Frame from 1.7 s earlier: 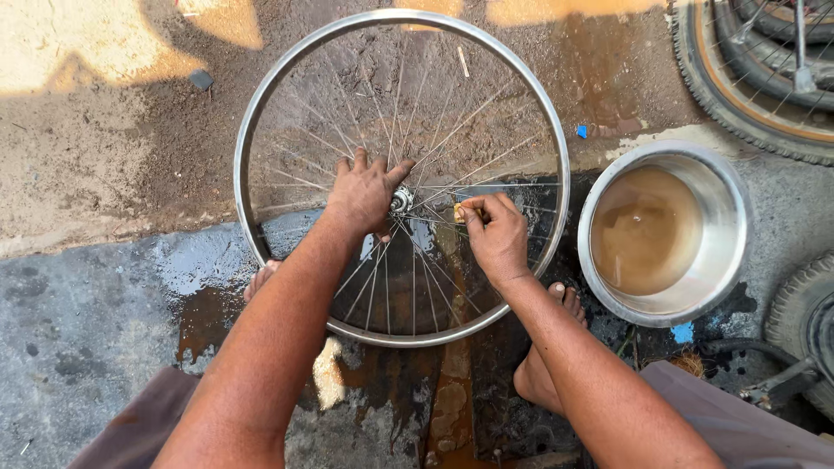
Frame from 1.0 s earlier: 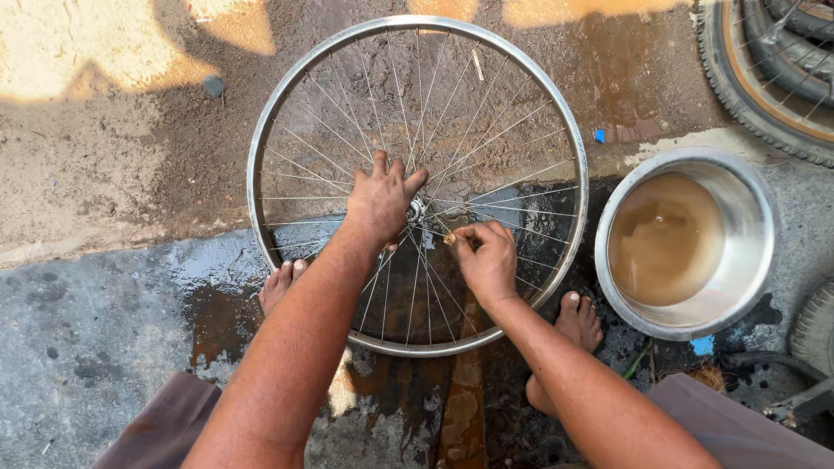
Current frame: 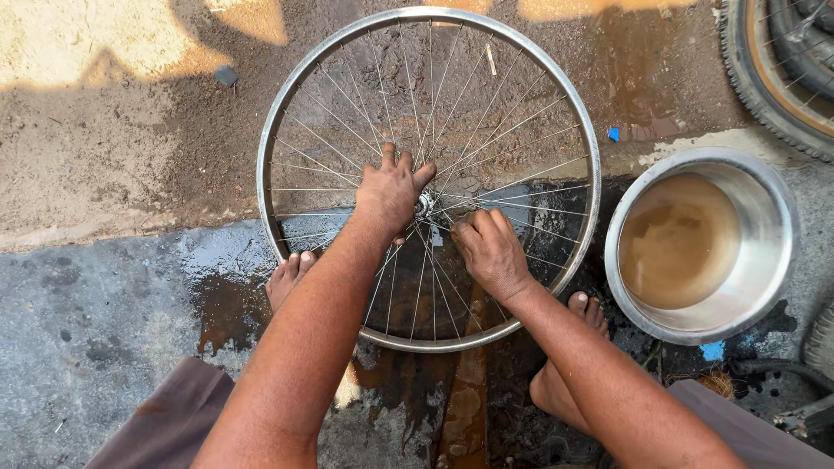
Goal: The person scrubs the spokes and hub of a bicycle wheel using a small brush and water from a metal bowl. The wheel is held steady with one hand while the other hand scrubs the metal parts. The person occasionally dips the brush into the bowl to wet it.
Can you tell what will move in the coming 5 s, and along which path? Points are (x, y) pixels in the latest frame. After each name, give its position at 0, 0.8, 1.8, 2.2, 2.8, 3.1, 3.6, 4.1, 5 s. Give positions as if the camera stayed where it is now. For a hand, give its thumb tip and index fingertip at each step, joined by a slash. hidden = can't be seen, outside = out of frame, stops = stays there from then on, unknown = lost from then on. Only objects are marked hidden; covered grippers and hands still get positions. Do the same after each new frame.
small yellow-brown scrubber: (455, 229) hidden (494, 252) (529, 249) (487, 242) (466, 229) (450, 218) (464, 235) hidden
left hand: (398, 238)/(434, 165) (399, 238)/(435, 166) (400, 239)/(433, 163) (424, 247)/(417, 166) (403, 229)/(418, 176) (409, 242)/(420, 175) (408, 241)/(421, 174) (413, 246)/(422, 174) (413, 247)/(422, 173)
right hand: (459, 239)/(456, 229) (455, 236)/(449, 228) (491, 245)/(493, 236) (528, 250)/(523, 244) (493, 238)/(483, 228) (465, 229)/(465, 221) (452, 217)/(456, 219) (460, 226)/(463, 227) (452, 231)/(446, 222)

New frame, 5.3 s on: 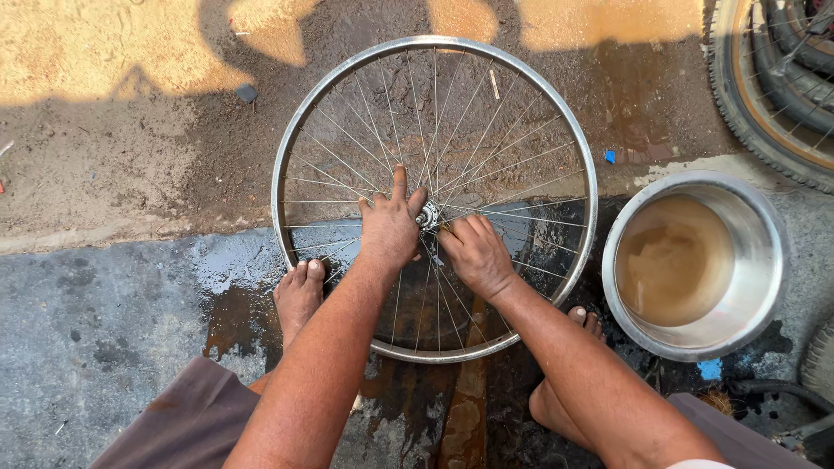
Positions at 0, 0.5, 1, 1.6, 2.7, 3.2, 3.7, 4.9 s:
small yellow-brown scrubber: hidden (479, 251) (484, 251) (466, 235) (460, 230) (455, 236) (450, 231) (449, 245)
left hand: (415, 254)/(422, 185) (413, 255)/(419, 184) (414, 252)/(420, 183) (414, 254)/(421, 185) (405, 216)/(449, 188) (415, 252)/(411, 169) (414, 252)/(410, 173) (417, 258)/(411, 181)
right hand: (452, 244)/(445, 234) (473, 260)/(474, 254) (472, 254)/(482, 255) (462, 233)/(464, 227) (462, 229)/(464, 225) (457, 230)/(459, 225) (453, 233)/(460, 231) (455, 246)/(453, 240)

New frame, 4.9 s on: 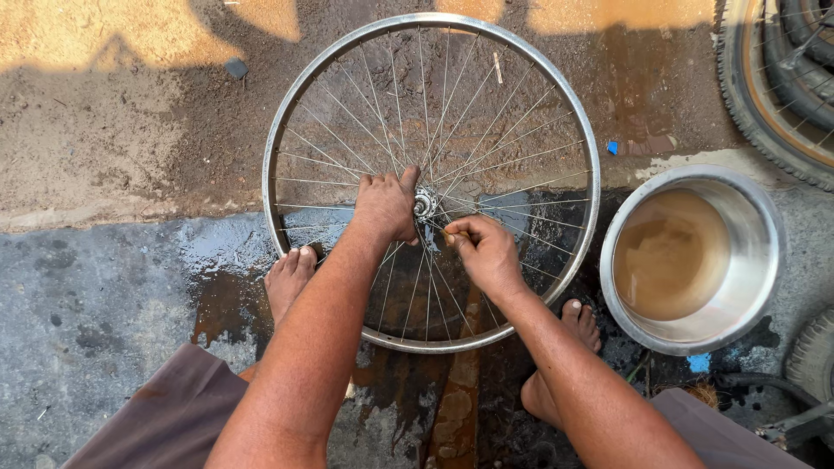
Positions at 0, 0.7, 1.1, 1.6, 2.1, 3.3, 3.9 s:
small yellow-brown scrubber: (448, 236) hidden hidden (451, 234) (468, 236) (473, 258) (457, 235)
left hand: (415, 248)/(411, 170) (414, 248)/(410, 171) (413, 249)/(411, 172) (411, 248)/(408, 170) (413, 249)/(410, 173) (406, 242)/(413, 171) (400, 220)/(426, 163)
right hand: (454, 236)/(452, 231) (457, 243)/(453, 232) (450, 239)/(448, 231) (457, 246)/(455, 235) (472, 242)/(470, 237) (472, 257)/(473, 249) (460, 233)/(460, 229)

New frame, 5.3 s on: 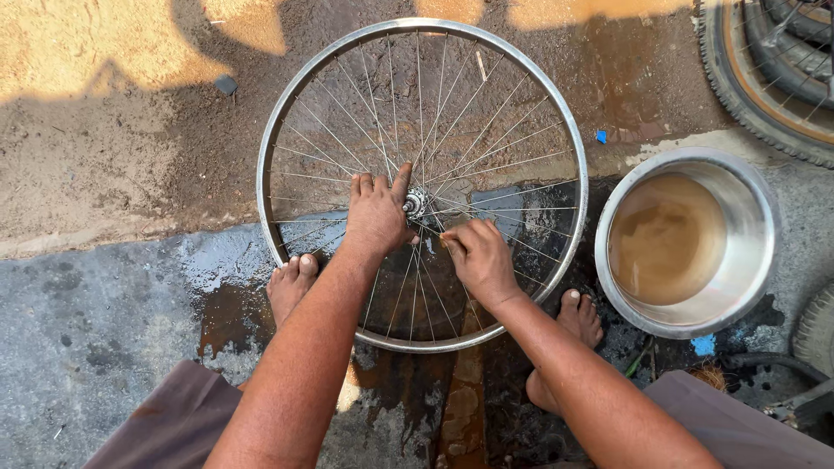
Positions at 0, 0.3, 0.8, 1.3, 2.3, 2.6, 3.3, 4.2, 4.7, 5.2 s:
small yellow-brown scrubber: (444, 240) (445, 242) (447, 245) (448, 248) (464, 261) (459, 239) (445, 236) (436, 239) (448, 247) (459, 255)
left hand: (416, 244)/(404, 162) (415, 241)/(404, 160) (414, 244)/(401, 162) (414, 243)/(402, 159) (409, 242)/(406, 161) (383, 217)/(425, 172) (396, 215)/(438, 172) stops
right hand: (450, 242)/(451, 235) (430, 233)/(428, 225) (440, 239)/(436, 229) (450, 244)/(453, 239) (465, 262)/(467, 257) (460, 236)/(461, 233) (446, 234)/(450, 234) (438, 242)/(437, 233) (443, 244)/(436, 232) (458, 259)/(463, 255)

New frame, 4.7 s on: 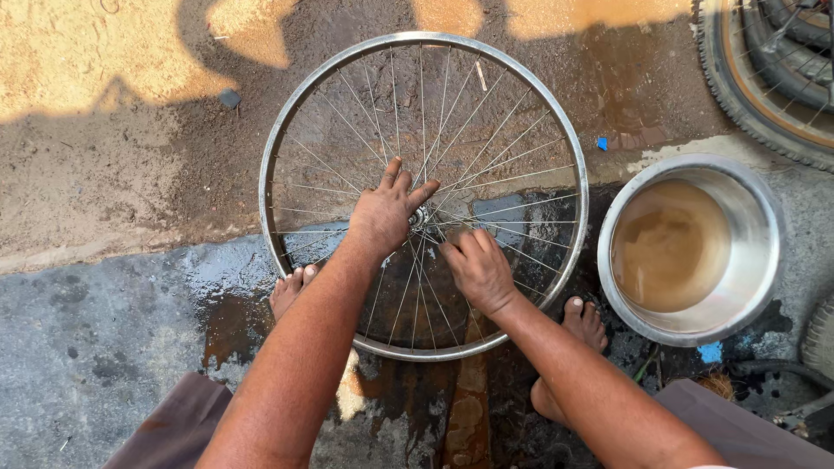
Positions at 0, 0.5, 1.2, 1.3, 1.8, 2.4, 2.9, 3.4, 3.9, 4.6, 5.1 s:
small yellow-brown scrubber: (452, 257) (464, 265) (472, 278) (469, 270) (447, 226) (445, 227) (455, 233) hidden hidden hidden (501, 240)
left hand: (400, 221)/(439, 182) (400, 220)/(439, 180) (397, 216)/(440, 181) (400, 214)/(443, 183) (407, 260)/(393, 179) (426, 258)/(393, 190) (422, 259)/(392, 193) (424, 260)/(393, 194) (427, 261)/(395, 195) (423, 260)/(395, 197) (418, 256)/(395, 193)
right hand: (448, 254)/(441, 242) (462, 269)/(467, 265) (472, 279)/(473, 272) (472, 275)/(473, 269) (451, 221)/(453, 219) (454, 228)/(457, 224) (456, 229)/(460, 226) (450, 246)/(442, 234) (455, 248)/(449, 236) (470, 245)/(470, 237) (504, 234)/(500, 218)

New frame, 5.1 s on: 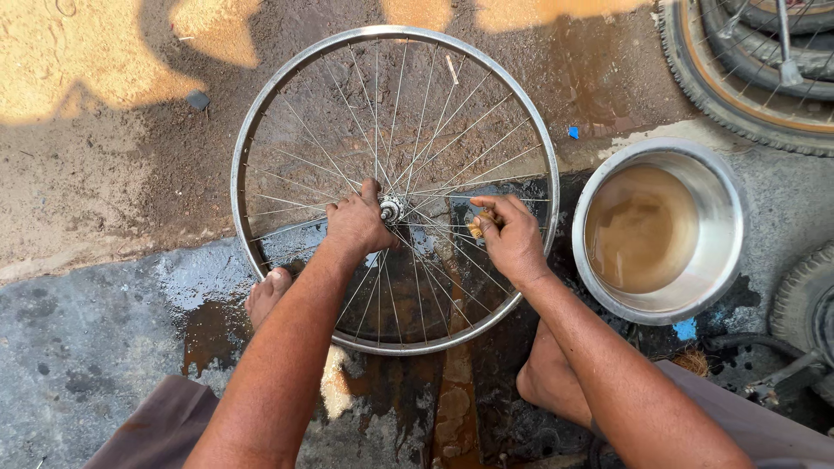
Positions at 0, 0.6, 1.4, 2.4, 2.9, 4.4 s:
small yellow-brown scrubber: (478, 225) (474, 229) (442, 250) (422, 230) (423, 232) hidden
left hand: (397, 246)/(371, 184) (369, 220)/(385, 170) (413, 246)/(359, 180) (411, 244)/(361, 178) (413, 241)/(361, 176) (411, 256)/(362, 177)
right hand: (480, 220)/(475, 204) (477, 235)/(473, 220) (453, 247)/(439, 243) (427, 231)/(426, 224) (425, 227)/(427, 227) (423, 237)/(416, 229)

